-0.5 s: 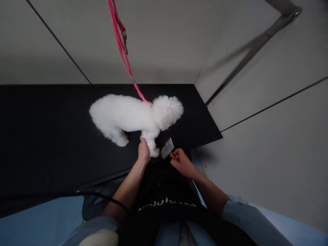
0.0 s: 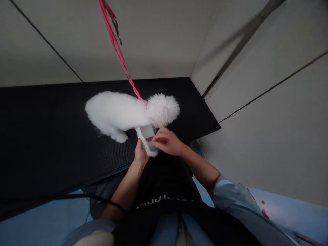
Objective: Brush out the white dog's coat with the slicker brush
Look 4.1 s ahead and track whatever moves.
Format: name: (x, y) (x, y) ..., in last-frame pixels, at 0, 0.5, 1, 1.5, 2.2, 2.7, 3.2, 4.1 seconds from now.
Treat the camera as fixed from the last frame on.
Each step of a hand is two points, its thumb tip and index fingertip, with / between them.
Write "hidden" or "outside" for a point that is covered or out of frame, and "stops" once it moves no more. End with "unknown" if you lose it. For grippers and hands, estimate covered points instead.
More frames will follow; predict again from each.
slicker brush with wooden handle: (152, 138) (150, 138) (154, 138) (149, 144) (161, 131) (163, 134) (160, 131) (157, 150)
small fluffy white dog: (131, 114) (131, 117) (134, 119) (134, 120) (136, 119) (137, 118) (136, 121) (137, 121)
left hand: (141, 135)/(149, 136) (142, 137)/(148, 135) (156, 143)/(154, 143) (158, 147)/(154, 143) (159, 147)/(154, 141) (157, 150)/(154, 143) (157, 153)/(152, 145) (156, 157)/(154, 150)
right hand: (153, 145)/(154, 146) (158, 132)/(158, 130) (160, 132)/(162, 129) (156, 135)/(156, 130) (159, 137)/(161, 133) (162, 138)/(163, 134) (157, 138)/(158, 133) (162, 143)/(163, 139)

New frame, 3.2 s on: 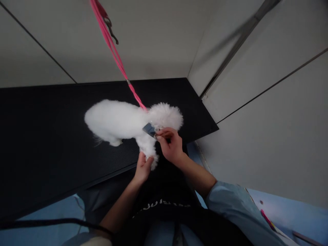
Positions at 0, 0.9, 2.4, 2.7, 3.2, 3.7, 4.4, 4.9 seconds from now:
slicker brush with wooden handle: (156, 133) (153, 153) (163, 158) (164, 158) (165, 158) (164, 158) (172, 148) (171, 148)
small fluffy white dog: (132, 122) (132, 123) (134, 126) (133, 127) (137, 126) (138, 126) (135, 126) (135, 128)
left hand: (154, 155)/(149, 147) (153, 159)/(151, 152) (148, 147)/(155, 142) (150, 152)/(153, 149) (156, 160)/(154, 155) (155, 156)/(153, 153) (148, 152)/(150, 146) (151, 156)/(150, 151)
right hand: (153, 141)/(154, 135) (159, 145)/(159, 141) (171, 150)/(173, 146) (173, 148)/(175, 145) (170, 150)/(171, 145) (171, 150)/(172, 145) (171, 149)/(172, 144) (169, 148)/(170, 144)

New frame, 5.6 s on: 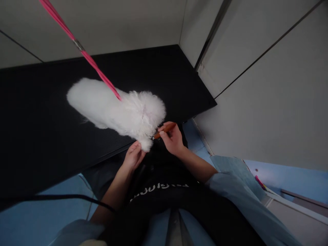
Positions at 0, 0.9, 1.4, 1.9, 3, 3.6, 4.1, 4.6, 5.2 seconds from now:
slicker brush with wooden handle: (159, 133) (153, 145) (148, 147) (142, 149) (144, 156) (141, 135) (136, 143) (139, 138) (145, 138)
small fluffy white dog: (118, 111) (117, 113) (116, 112) (117, 108) (120, 108) (114, 113) (114, 115) (118, 117) (120, 118)
left hand: (144, 143)/(144, 141) (141, 142)/(142, 141) (138, 143)/(139, 143) (139, 145)/(137, 143) (132, 141)/(132, 144) (127, 152)/(121, 159) (127, 154)/(121, 161) (128, 155)/(122, 162) (132, 155)/(126, 163)
right hand: (156, 134)/(159, 128) (159, 136)/(160, 130) (153, 138)/(155, 132) (150, 136)/(154, 132) (145, 161)/(147, 162) (143, 136)/(145, 135) (141, 139)/(143, 138) (139, 136)/(142, 135) (141, 140)/(142, 139)

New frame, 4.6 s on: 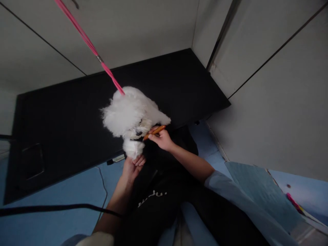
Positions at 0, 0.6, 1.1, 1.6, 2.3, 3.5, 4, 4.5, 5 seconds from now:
slicker brush with wooden handle: (149, 135) (154, 135) (150, 145) (149, 144) (149, 143) (156, 134) (153, 138) (155, 144) (155, 140)
right hand: (149, 133)/(152, 132) (150, 137)/(152, 136) (151, 144)/(152, 142) (151, 142)/(152, 140) (150, 140)/(151, 139) (150, 138)/(152, 137) (150, 139)/(152, 137) (155, 143)/(157, 142) (154, 140)/(156, 138)

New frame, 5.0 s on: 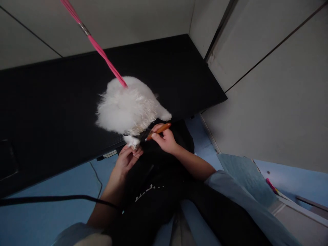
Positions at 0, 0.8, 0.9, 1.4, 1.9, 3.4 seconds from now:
slicker brush with wooden handle: (150, 135) (142, 139) (153, 129) (154, 127) (151, 131) (153, 131)
left hand: (136, 147)/(129, 152) (134, 148)/(128, 155) (134, 149)/(128, 155) (133, 150)/(127, 156) (133, 149)/(128, 155) (139, 148)/(135, 149)

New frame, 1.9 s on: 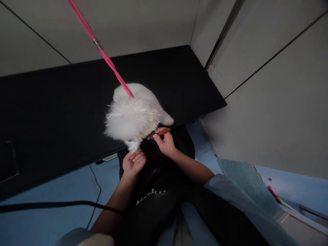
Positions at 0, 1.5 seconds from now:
left hand: (136, 151)/(130, 158) (141, 151)/(138, 152)

